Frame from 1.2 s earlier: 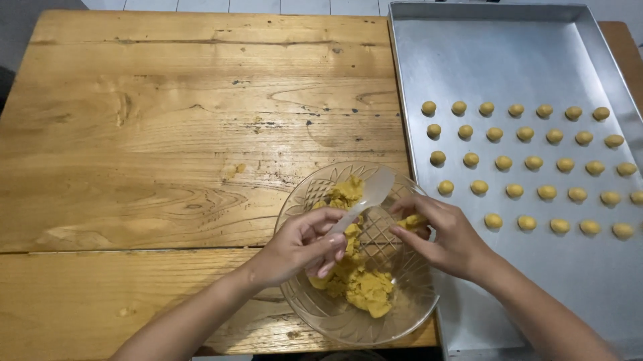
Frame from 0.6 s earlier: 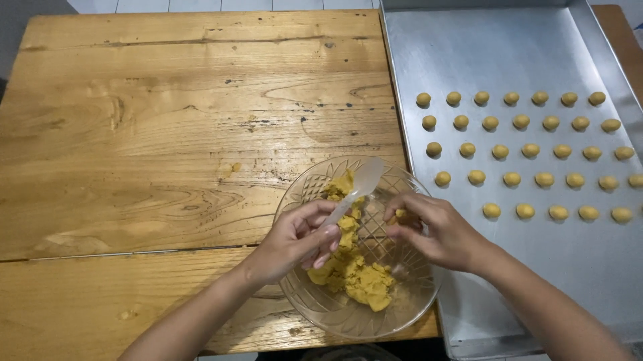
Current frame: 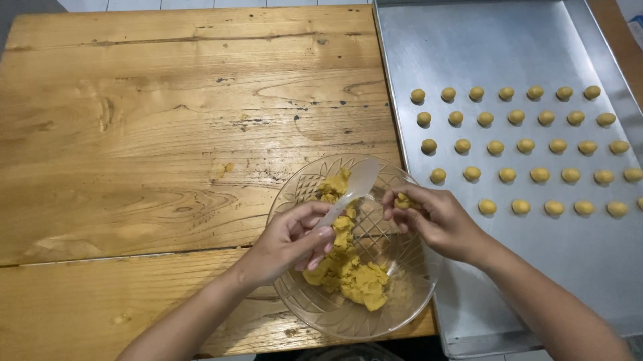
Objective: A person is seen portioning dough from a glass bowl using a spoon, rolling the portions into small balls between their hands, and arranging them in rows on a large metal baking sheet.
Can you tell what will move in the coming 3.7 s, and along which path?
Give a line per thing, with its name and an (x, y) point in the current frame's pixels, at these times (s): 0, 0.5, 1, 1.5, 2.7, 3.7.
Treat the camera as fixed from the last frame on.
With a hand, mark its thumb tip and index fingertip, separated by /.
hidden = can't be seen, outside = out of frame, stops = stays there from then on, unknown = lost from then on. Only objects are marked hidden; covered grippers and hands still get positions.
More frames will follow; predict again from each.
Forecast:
small piece of yellow dough: (403, 201) (408, 200) (410, 194) (398, 195) (412, 186) (394, 201)
right hand: (397, 211)/(382, 206) (399, 205)/(382, 206) (402, 195)/(384, 189) (411, 195)/(380, 177) (414, 182)/(394, 183) (391, 204)/(379, 193)

